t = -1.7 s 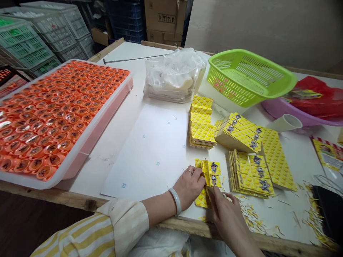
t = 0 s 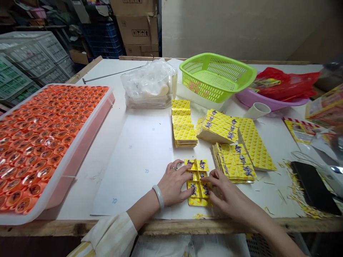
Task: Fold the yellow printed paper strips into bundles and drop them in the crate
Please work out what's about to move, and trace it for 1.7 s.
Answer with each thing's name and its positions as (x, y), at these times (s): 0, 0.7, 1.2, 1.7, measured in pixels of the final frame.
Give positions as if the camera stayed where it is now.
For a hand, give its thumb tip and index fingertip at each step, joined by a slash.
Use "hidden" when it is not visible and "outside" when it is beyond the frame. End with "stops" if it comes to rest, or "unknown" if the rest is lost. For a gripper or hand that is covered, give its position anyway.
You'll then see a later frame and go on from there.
left hand: (195, 190)/(194, 181) (196, 187)/(197, 184) (197, 188)/(198, 186) (193, 184)/(201, 184)

